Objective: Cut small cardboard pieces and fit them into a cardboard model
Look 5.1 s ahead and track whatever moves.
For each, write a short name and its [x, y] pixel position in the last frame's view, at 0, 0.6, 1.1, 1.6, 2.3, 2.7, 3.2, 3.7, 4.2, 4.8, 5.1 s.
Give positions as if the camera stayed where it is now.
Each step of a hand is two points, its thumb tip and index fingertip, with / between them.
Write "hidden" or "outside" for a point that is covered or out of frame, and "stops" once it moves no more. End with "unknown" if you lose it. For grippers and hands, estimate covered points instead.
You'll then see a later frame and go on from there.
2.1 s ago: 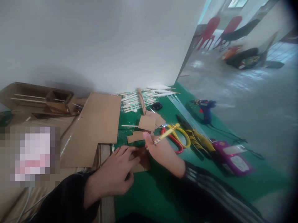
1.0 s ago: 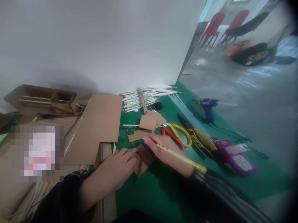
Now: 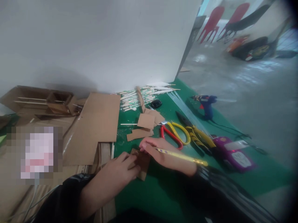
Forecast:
yellow pencil: [175, 156] [176, 157] [176, 145] [163, 132] [165, 134] [165, 135] [166, 136] [167, 136] [163, 139] [160, 140] [160, 142]
left hand: [132, 171]/[136, 170] [132, 172]/[137, 169] [131, 173]/[138, 168] [135, 175]/[138, 170] [130, 173]/[138, 170] [132, 174]/[138, 171] [126, 173]/[140, 168] [125, 172]/[139, 167] [124, 173]/[139, 166] [125, 172]/[138, 167] [127, 173]/[138, 166]

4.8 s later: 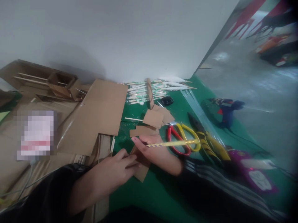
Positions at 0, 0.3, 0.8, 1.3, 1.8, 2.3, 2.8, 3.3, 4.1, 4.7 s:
yellow pencil: [168, 144] [167, 146] [165, 145] [158, 136] [157, 138] [155, 139] [155, 143] [152, 141] [152, 140] [153, 136]
left hand: [123, 169]/[138, 166] [125, 170]/[138, 166] [127, 172]/[139, 166] [129, 173]/[135, 170] stops
right hand: [133, 139]/[142, 150] [132, 141]/[140, 151] [133, 140]/[139, 150] [134, 133]/[136, 146] [131, 134]/[132, 142] [130, 136]/[133, 145] [130, 137]/[132, 145] [128, 137]/[133, 147] [128, 138]/[134, 149] [128, 140]/[136, 151]

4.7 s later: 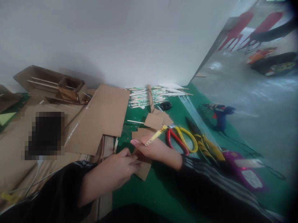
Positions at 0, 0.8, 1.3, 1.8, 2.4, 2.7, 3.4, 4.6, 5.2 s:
yellow pencil: [155, 137] [154, 136] [150, 136] [150, 137] [152, 140] [152, 140] [156, 142] [173, 130] [181, 125]
right hand: [132, 140]/[139, 151] [131, 142]/[139, 152] [132, 143]/[139, 154] [132, 143]/[137, 155] [133, 146]/[138, 157] [134, 147]/[141, 158] [134, 150]/[144, 160] [146, 134]/[154, 150] [161, 121]/[159, 140]

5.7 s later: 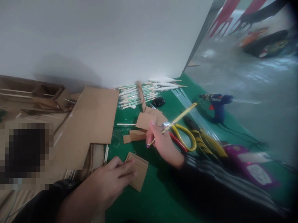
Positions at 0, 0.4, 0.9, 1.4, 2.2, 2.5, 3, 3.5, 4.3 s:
yellow pencil: [173, 123] [173, 122] [173, 124] [173, 123] [160, 198] [164, 198] [165, 202] [165, 203] [164, 205]
cardboard square: [138, 170] [138, 170] [138, 172] [138, 171] [139, 172] [142, 177] [144, 179] [146, 178] [144, 180]
small cardboard template piece: [134, 173] [134, 173] [134, 176] [133, 174] [135, 173] [138, 178] [139, 178] [140, 177] [140, 180]
left hand: [121, 180]/[136, 173] [122, 182]/[136, 174] [117, 182]/[134, 177] [119, 182]/[135, 177] [126, 187]/[138, 177] [131, 189]/[139, 169] [134, 195]/[134, 162] [133, 198]/[138, 163] [130, 199]/[134, 170]
right hand: [151, 120]/[151, 142] [150, 120]/[150, 143] [151, 120]/[151, 143] [151, 120]/[150, 142] [142, 188]/[137, 161] [155, 187]/[143, 168] [153, 199]/[147, 172] [155, 196]/[149, 169] [158, 193]/[147, 172]

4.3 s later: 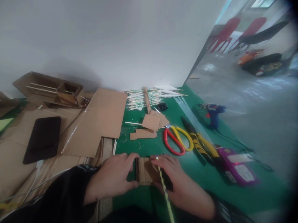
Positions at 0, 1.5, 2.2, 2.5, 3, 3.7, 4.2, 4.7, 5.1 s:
yellow pencil: [165, 191] [168, 193] [188, 209] [182, 204] [185, 199] [190, 210] outside [181, 211] [180, 206]
left hand: [136, 185]/[139, 162] [140, 176]/[152, 170] [143, 179]/[149, 170] [143, 180]/[149, 170] [142, 179]/[150, 170] [142, 179]/[150, 171] [143, 176]/[150, 172] [139, 175]/[149, 173] [140, 175]/[146, 174]
right hand: [160, 182]/[151, 164] [158, 183]/[154, 166] [178, 203]/[171, 200] [174, 204]/[166, 191] [169, 192]/[166, 177] [174, 192]/[169, 185] [175, 195]/[168, 189] [141, 179]/[143, 191] [142, 176]/[146, 191]

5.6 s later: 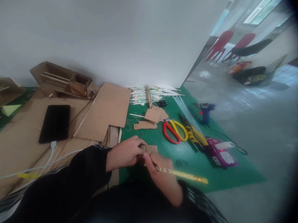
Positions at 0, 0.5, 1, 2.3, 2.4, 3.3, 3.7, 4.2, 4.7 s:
yellow pencil: [175, 173] [173, 172] [173, 172] [179, 160] [176, 161] [179, 162] [180, 162] [200, 164] [188, 168]
small cardboard template piece: [147, 150] [147, 149] [147, 150] [146, 154] [145, 155] [146, 155] [146, 155] [147, 155] [136, 132]
left hand: [143, 155]/[147, 157] [143, 156]/[147, 157] [143, 156]/[147, 157] [143, 156]/[147, 158] [142, 155]/[147, 158] [145, 157]/[147, 158] [145, 157]/[147, 159] [146, 158]/[150, 156] [134, 133]/[136, 129]
right hand: [145, 154]/[146, 166] [145, 154]/[146, 166] [145, 153]/[147, 166] [151, 152]/[152, 163] [150, 151]/[152, 163] [155, 152]/[158, 164] [156, 152]/[159, 164] [169, 150]/[174, 165] [177, 145]/[171, 137]

